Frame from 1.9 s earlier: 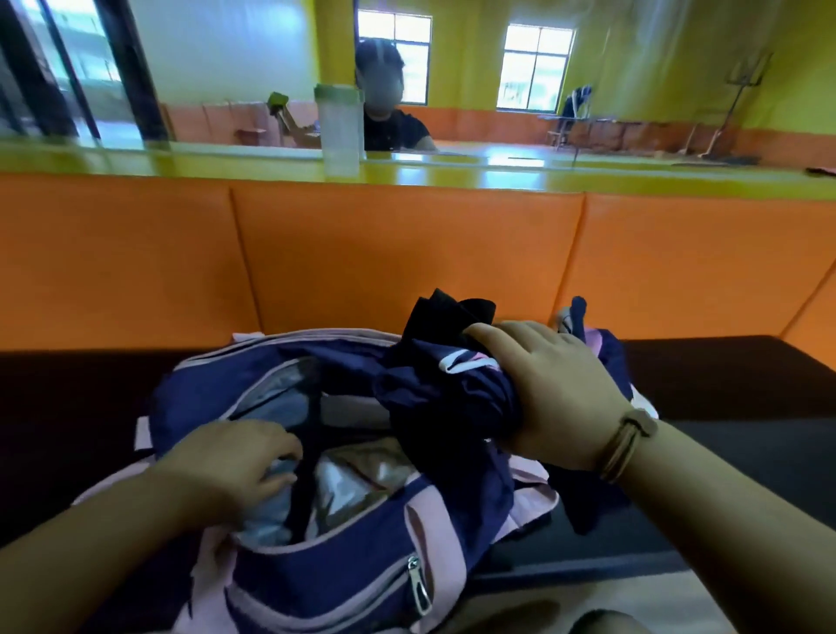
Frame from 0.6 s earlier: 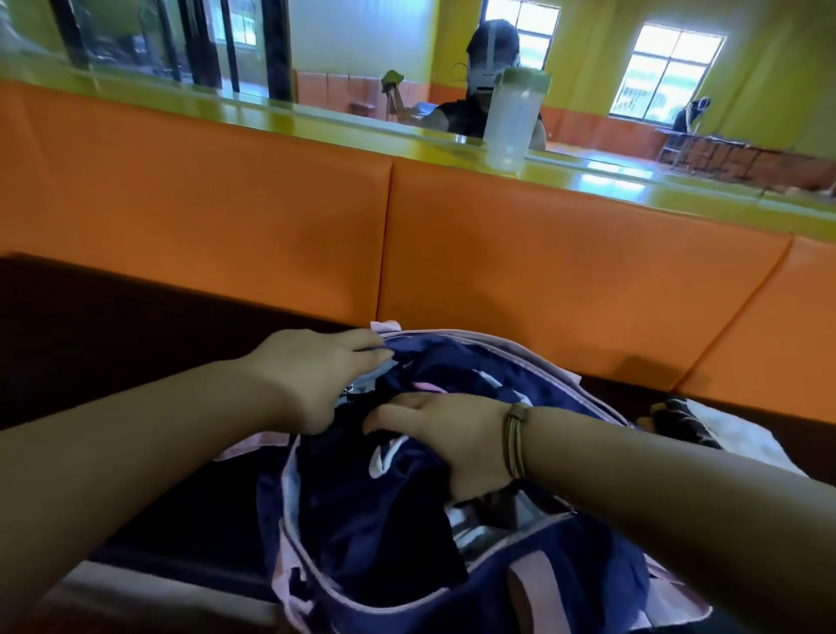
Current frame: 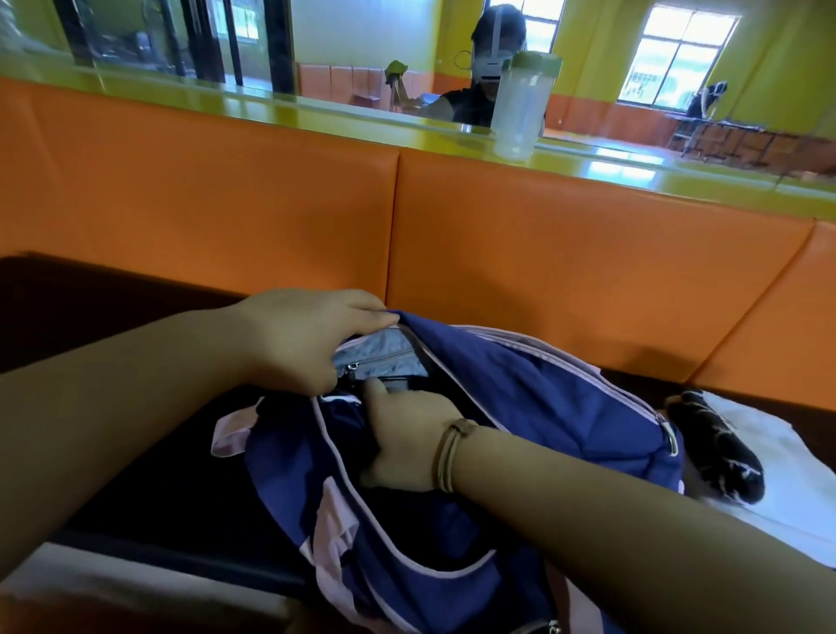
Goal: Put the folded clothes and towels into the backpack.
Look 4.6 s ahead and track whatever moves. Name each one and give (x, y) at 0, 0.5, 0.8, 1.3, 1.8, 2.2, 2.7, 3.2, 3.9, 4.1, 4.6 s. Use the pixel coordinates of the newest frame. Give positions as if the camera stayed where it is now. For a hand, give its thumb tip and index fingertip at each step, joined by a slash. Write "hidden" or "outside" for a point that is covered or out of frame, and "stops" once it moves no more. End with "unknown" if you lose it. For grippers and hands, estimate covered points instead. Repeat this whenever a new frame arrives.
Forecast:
navy duffel bag with pink straps: (451, 484) (455, 494) (453, 503) (453, 513) (664, 452) stops
folded navy clothes: (385, 471) (384, 472) (402, 472) (390, 475) (339, 437) stops
white towel with black patterned border: (758, 464) (758, 464) (758, 464) (758, 464) (758, 464) (758, 464) (769, 475) (816, 486) (768, 522) (765, 510) (832, 407)
left hand: (333, 363)/(407, 308) (316, 388)/(384, 330) (318, 393)/(378, 329) (325, 410)/(382, 340) (489, 455)/(491, 439) (771, 541)/(754, 527) (761, 511)/(762, 454) (824, 494)/(802, 472) (813, 540)/(805, 507) (776, 509)/(750, 491) (605, 494)/(589, 476)
right hand: (356, 476)/(369, 397) (369, 512)/(376, 411) (464, 521)/(424, 474) (436, 528)/(395, 497) (572, 492)/(553, 438) (827, 550)/(819, 508) (817, 534)/(820, 468) outside (824, 593)/(767, 497) (804, 554)/(767, 492) outside

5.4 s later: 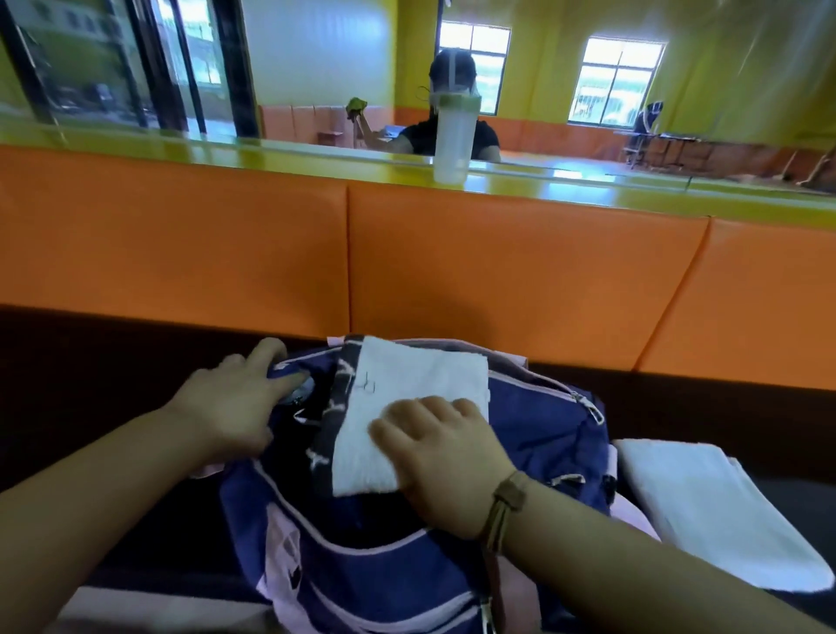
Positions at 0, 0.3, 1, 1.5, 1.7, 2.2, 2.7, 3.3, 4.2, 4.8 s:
navy duffel bag with pink straps: (411, 503) (416, 494) (409, 484) (409, 487) (397, 472) stops
white towel with black patterned border: (398, 416) (350, 460) (326, 460) (326, 456) (329, 449) stops
plain white towel: (718, 510) (718, 510) (718, 510) (718, 510) (718, 510) (718, 510) (709, 505) (748, 549) (727, 550) (612, 414)
left hand: (281, 426)/(316, 362) (279, 426)/(329, 369) (259, 399)/(333, 327) (294, 398)/(334, 333) (332, 385)/(347, 357) (618, 496)/(607, 485) (604, 528)/(603, 505) (605, 530)/(605, 506) (608, 522)/(617, 499) (448, 484)/(447, 469)
right hand: (400, 469)/(382, 429) (381, 532)/(326, 491) (293, 512)/(281, 441) (289, 489)/(300, 440) (372, 461)/(363, 427) (685, 513)/(678, 496) (714, 605)/(697, 513) (746, 602)/(735, 577) (724, 568)/(719, 531) (622, 458)/(611, 403)

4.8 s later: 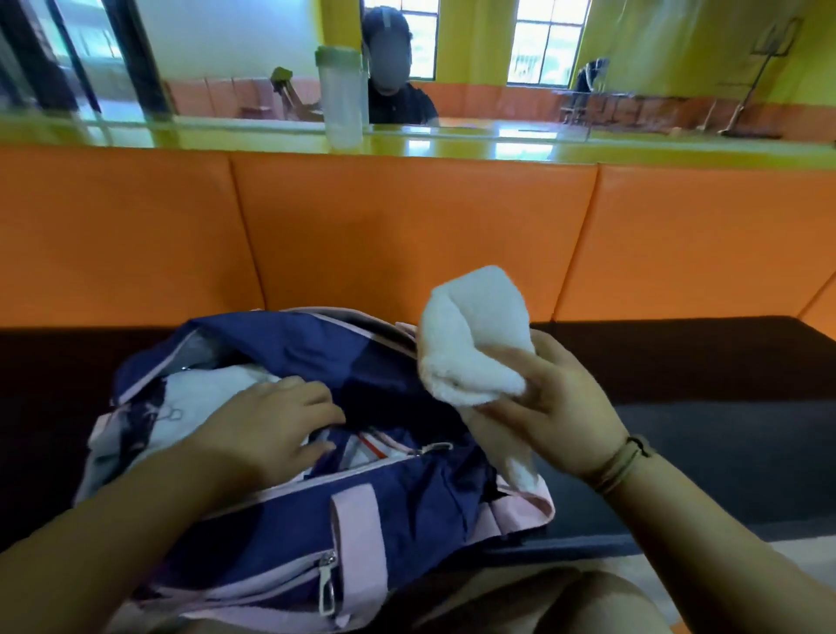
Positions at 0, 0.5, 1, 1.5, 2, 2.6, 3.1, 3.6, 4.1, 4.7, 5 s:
navy duffel bag with pink straps: (294, 464) (284, 459) (276, 454) (280, 457) (280, 465) (283, 474) (295, 470) (312, 463) (307, 466) (317, 459) (321, 433)
plain white towel: (477, 359) (330, 460) (223, 436) (325, 405) (323, 397) (322, 400) (331, 413) (335, 437) (339, 430) (348, 433) (348, 433)
left hand: (329, 449)/(335, 435) (300, 371)/(302, 370) (333, 295)/(339, 306) (346, 309)/(350, 313) (302, 452)/(302, 429) (280, 520)/(284, 518) (290, 492)/(282, 498) (347, 360)/(382, 339) (343, 323)/(366, 328) (246, 405)/(285, 397) (269, 400)/(289, 398)
right hand: (477, 399)/(475, 349) (372, 480)/(335, 446) (274, 441)/(255, 416) (358, 447)/(357, 409) (352, 430)/(342, 418) (333, 469)/(315, 462) (357, 457)/(361, 449) (397, 464)/(372, 408) (412, 429)/(405, 419) (419, 420)/(400, 412) (399, 403)/(380, 381)

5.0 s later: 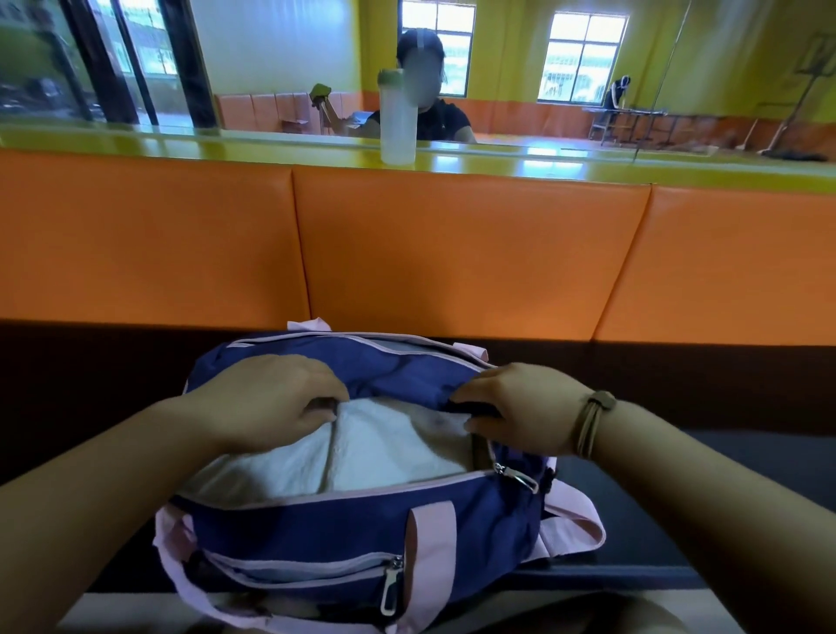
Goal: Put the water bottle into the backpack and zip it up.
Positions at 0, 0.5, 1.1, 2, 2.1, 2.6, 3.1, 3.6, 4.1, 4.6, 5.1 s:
navy duffel bag with pink straps: (359, 471) (359, 471) (359, 471) (359, 471) (359, 471) (359, 471) (358, 459) (362, 450) (336, 428) (333, 426) (352, 434)
translucent water bottle with green lid: (398, 118) (398, 118) (398, 118) (388, 111) (385, 115) (387, 263) (382, 326) (354, 319) (310, 337) (300, 345) (306, 338)
left hand: (338, 404)/(354, 404) (352, 299)/(353, 297) (352, 188)/(350, 147) (348, 195)/(344, 156) (348, 208)/(345, 176) (325, 328)/(327, 316) (305, 376)/(304, 380) (279, 352)/(294, 315) (277, 358)/(306, 290) (279, 355)/(303, 288) (295, 333)/(298, 315)
right hand: (462, 415)/(440, 393) (436, 278)/(423, 267) (400, 111)/(405, 61) (368, 114)/(383, 57) (368, 128)/(381, 64) (381, 277)/(399, 220) (381, 348)/(406, 284) (356, 328)/(375, 265) (328, 350)/(299, 311) (307, 353)/(289, 342) (332, 320)/(325, 319)

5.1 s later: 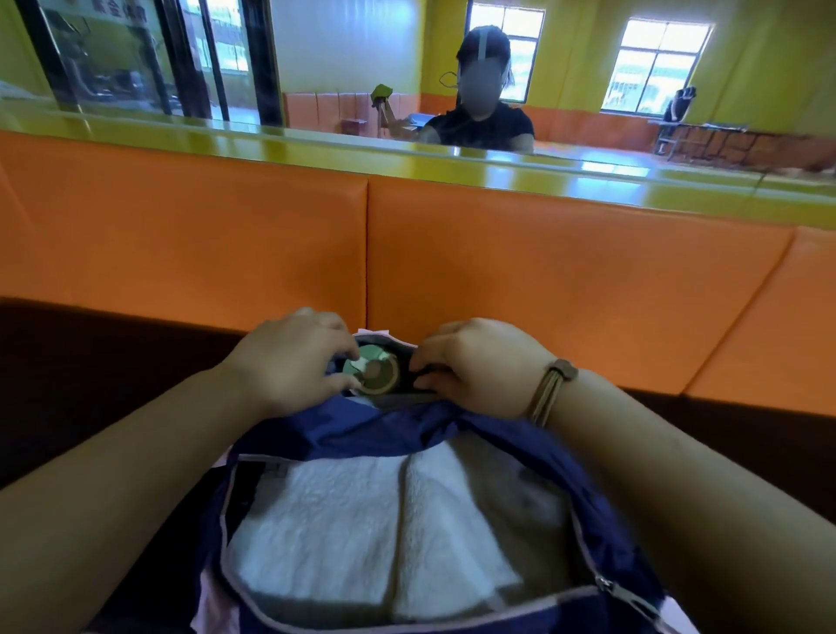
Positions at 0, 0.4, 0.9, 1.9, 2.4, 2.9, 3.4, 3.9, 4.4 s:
navy duffel bag with pink straps: (418, 503) (432, 564) (427, 550) (452, 582) (444, 561) (448, 563) (440, 554) (439, 555) (426, 550)
left hand: (364, 377)/(368, 353) (544, 510)/(531, 475) (624, 615)/(621, 572) (649, 566)/(640, 581) (442, 501)/(444, 508) (342, 479)/(353, 488) (199, 464)/(215, 473) (202, 456)/(182, 435) (537, 473)/(526, 455)
right hand: (413, 372)/(402, 367) (584, 495)/(579, 470) (632, 622)/(630, 610) (649, 616)/(644, 590) (661, 588)/(653, 561) (502, 561)/(511, 555) (389, 537)/(396, 529) (404, 567)/(425, 561) (661, 528)/(675, 508)

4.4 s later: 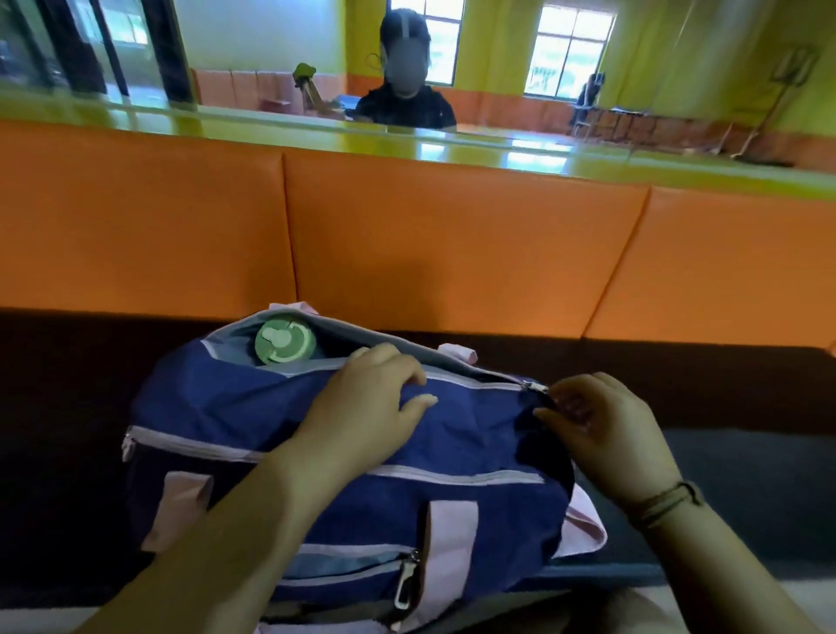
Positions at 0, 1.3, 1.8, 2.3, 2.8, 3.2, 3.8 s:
navy duffel bag with pink straps: (353, 464) (354, 454) (352, 463) (360, 457) (350, 426) (354, 419) (357, 437)
left hand: (437, 384)/(431, 374) (376, 333)/(379, 345) (327, 331)/(329, 342) (231, 322)/(236, 331) (170, 323)/(175, 330) (201, 318)/(189, 301) (391, 486)/(390, 481)
right hand: (538, 418)/(548, 402) (550, 401)/(558, 406) (409, 359)/(423, 361) (336, 361)/(354, 360) (359, 308)/(380, 315) (356, 307)/(368, 300) (456, 468)/(450, 440)

